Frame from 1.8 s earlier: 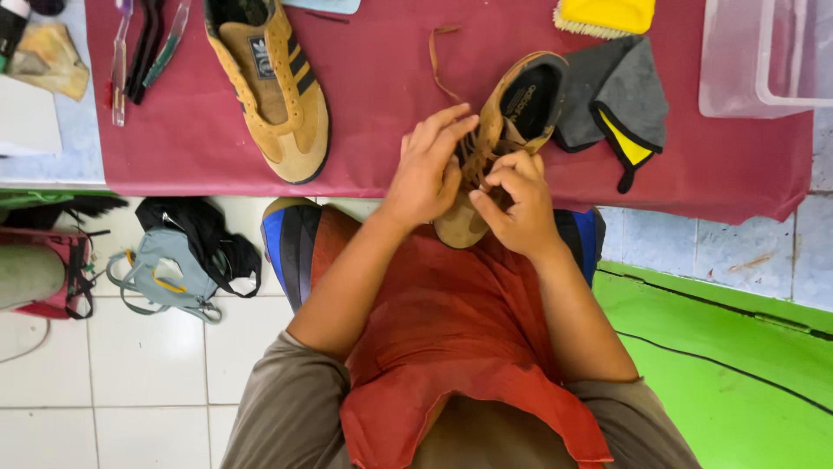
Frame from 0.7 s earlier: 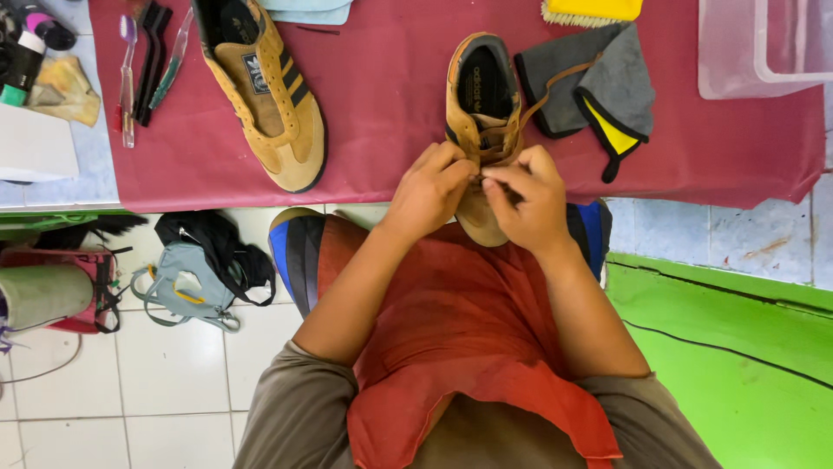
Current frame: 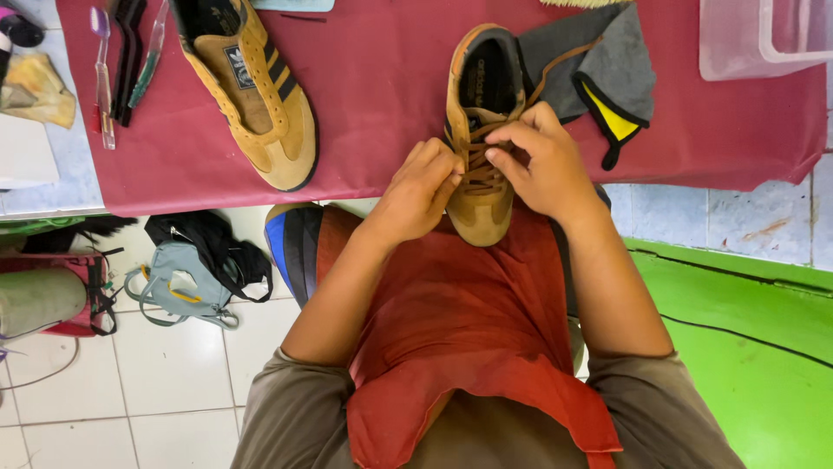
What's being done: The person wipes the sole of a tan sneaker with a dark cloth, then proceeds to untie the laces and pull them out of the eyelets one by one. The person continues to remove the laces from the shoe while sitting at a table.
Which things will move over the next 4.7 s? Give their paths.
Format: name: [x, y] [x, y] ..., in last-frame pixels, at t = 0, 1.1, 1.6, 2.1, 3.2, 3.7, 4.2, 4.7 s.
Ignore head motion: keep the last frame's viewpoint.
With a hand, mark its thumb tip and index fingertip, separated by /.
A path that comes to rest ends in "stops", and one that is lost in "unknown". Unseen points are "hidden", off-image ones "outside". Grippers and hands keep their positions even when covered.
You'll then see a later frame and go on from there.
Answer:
brown shoelace: [484, 154] [485, 151] [477, 155] [476, 156] [464, 163] [450, 171] [464, 164] [468, 163]
left hand: [461, 186]/[460, 186] [475, 181]/[475, 181] [447, 192]/[439, 193] [465, 176]/[445, 198] [423, 169]/[395, 197] [399, 176]/[384, 199] [410, 176]/[421, 197] [403, 181]/[428, 195]
right hand: [493, 158]/[493, 148] [496, 158]/[492, 137] [478, 185]/[490, 143] [479, 184]/[491, 140] [470, 187]/[486, 143] stops

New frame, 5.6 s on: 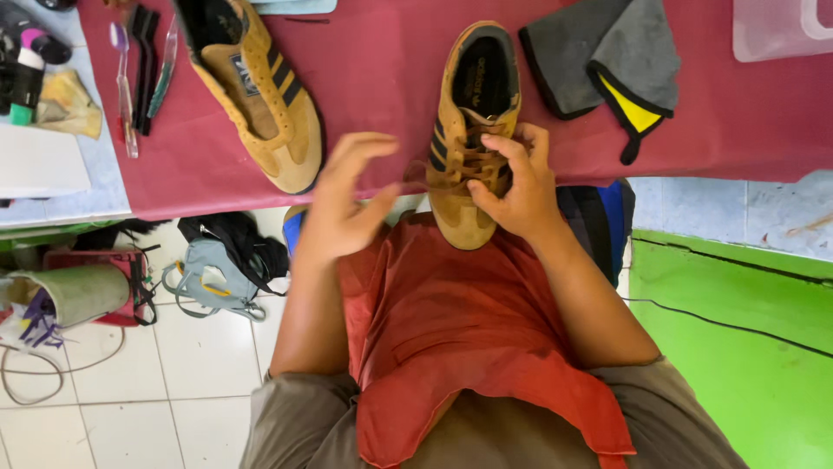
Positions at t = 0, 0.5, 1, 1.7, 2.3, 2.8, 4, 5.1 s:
brown shoelace: [466, 164] [470, 156] [414, 184] [462, 165] [462, 165] [472, 161] [469, 151] [479, 158]
left hand: [397, 203]/[402, 163] [444, 188]/[436, 194] [269, 216]/[268, 230] [424, 182]/[423, 163] [378, 239]/[378, 249] [464, 195]/[460, 185] [465, 204]/[456, 181] [483, 192]/[484, 196]
right hand: [471, 191]/[489, 145] [475, 182]/[451, 164] [476, 179]/[452, 161] [477, 181]/[451, 160] [491, 177]/[480, 158] [486, 197]/[498, 179] [475, 187]/[489, 190] [495, 196]/[503, 205]

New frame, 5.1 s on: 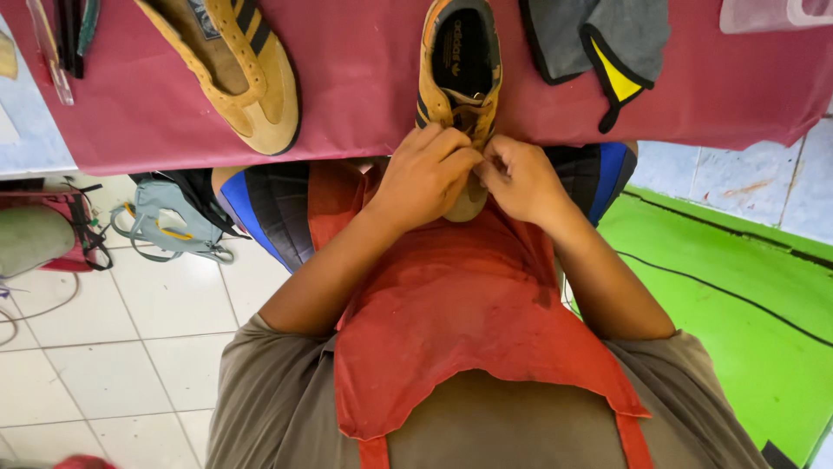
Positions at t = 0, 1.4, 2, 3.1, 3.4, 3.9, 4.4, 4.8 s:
tan sneaker with black stripes: [459, 104] [458, 124] [455, 127] [459, 121] stops
brown shoelace: [467, 130] [468, 158] [469, 161] [467, 153] [477, 168] [475, 165] [468, 151] [464, 148]
left hand: [472, 169]/[472, 172] [470, 180]/[458, 175] [472, 183]/[458, 176] [464, 177]/[453, 168] stops
right hand: [480, 165]/[487, 174] [476, 196]/[490, 201] [479, 214]/[494, 220] [476, 188]/[495, 197] [516, 218]/[524, 238] [494, 187]/[511, 202] [493, 183]/[496, 176] [466, 188]/[486, 172]

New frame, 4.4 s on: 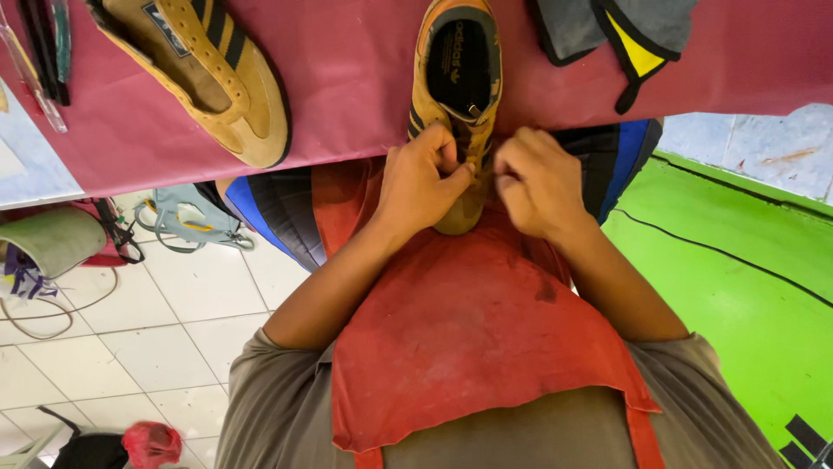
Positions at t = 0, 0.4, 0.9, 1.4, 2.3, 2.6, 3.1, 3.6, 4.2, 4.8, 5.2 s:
brown shoelace: [470, 151] [466, 148] [503, 180] [472, 146] [476, 142] [475, 146] [507, 170] [466, 139] [459, 149] [479, 130] [460, 147]
left hand: [468, 175]/[453, 169] [464, 174]/[452, 170] [466, 173]/[452, 168] [465, 171]/[454, 165] [473, 163]/[458, 156] [469, 166]/[454, 156] [463, 164]/[453, 163] [440, 180]/[443, 178] [439, 179]/[423, 176] [435, 181]/[433, 190] [438, 199]/[430, 201]
right hand: [498, 182]/[502, 174] [470, 189]/[491, 171] [570, 202]/[584, 214] [481, 183]/[493, 182] [508, 174]/[501, 155] [484, 191]/[502, 202] [599, 117]/[614, 112] [465, 182]/[471, 179] [536, 57]/[562, 50] [453, 188]/[460, 158] [452, 189]/[469, 167]

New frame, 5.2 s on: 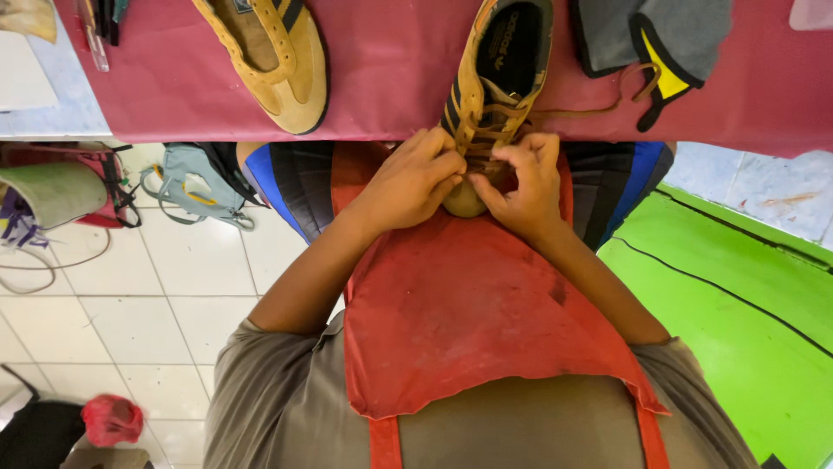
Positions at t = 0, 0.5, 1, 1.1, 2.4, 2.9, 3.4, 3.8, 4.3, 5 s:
tan sneaker with black stripes: [495, 99] [493, 100] [491, 101] [492, 102] [495, 104] [497, 101] [493, 104] [501, 98] [458, 81] [460, 80]
brown shoelace: [492, 135] [496, 133] [501, 141] [501, 150] [508, 148] [504, 136] [499, 138] [525, 162] [526, 112] [517, 85]
left hand: [463, 183]/[455, 184] [467, 162]/[467, 161] [473, 158]/[470, 157] [477, 154]/[473, 154] [479, 158]/[488, 148] [477, 150]/[492, 149] [481, 150]/[488, 148] [480, 170]/[484, 155] [488, 119]/[488, 108] [492, 125]/[484, 121]
right hand: [477, 176]/[497, 156] [465, 173]/[476, 180] [475, 209]/[482, 211] [485, 226]/[490, 232] [489, 200]/[507, 201] [469, 175]/[489, 171] [481, 198]/[492, 203] [612, 207]/[607, 217] [585, 147]/[589, 160] [513, 154]/[522, 166]

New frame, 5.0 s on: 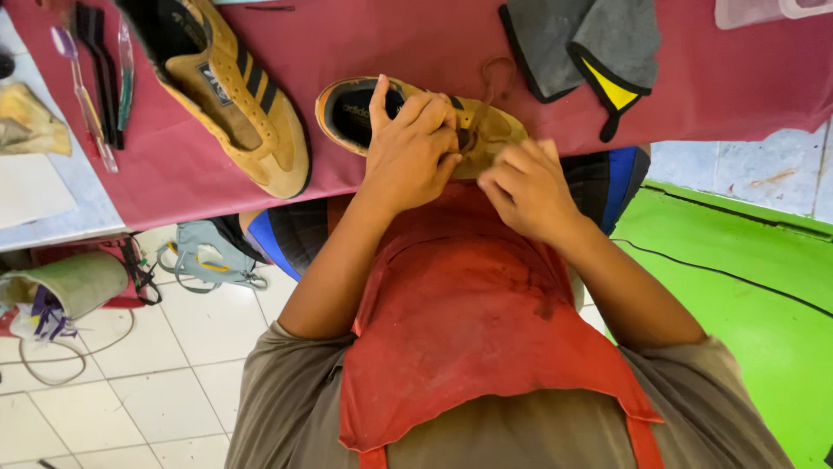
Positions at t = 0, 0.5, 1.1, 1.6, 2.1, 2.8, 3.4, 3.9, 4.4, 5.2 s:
tan sneaker with black stripes: [423, 128] [424, 126] [422, 125] [423, 125] [421, 128] [422, 127] [424, 125] [423, 128] [432, 141] [449, 142]
brown shoelace: [476, 122] [473, 152] [483, 185] [465, 145] [478, 168] [486, 183] [470, 122] [458, 74] [455, 57] [464, 47]
left hand: [459, 162]/[452, 159] [457, 159]/[450, 160] [459, 159]/[449, 159] [449, 157]/[447, 158] [457, 163]/[447, 163] [459, 164]/[450, 158] [481, 164]/[449, 153] [438, 172]/[417, 139] [453, 200]/[438, 190] [449, 116]/[444, 117]
right hand: [485, 184]/[495, 193] [508, 208]/[505, 183] [511, 272]/[545, 277] [463, 173]/[485, 164] [499, 212]/[520, 220] [511, 222]/[530, 238] unknown

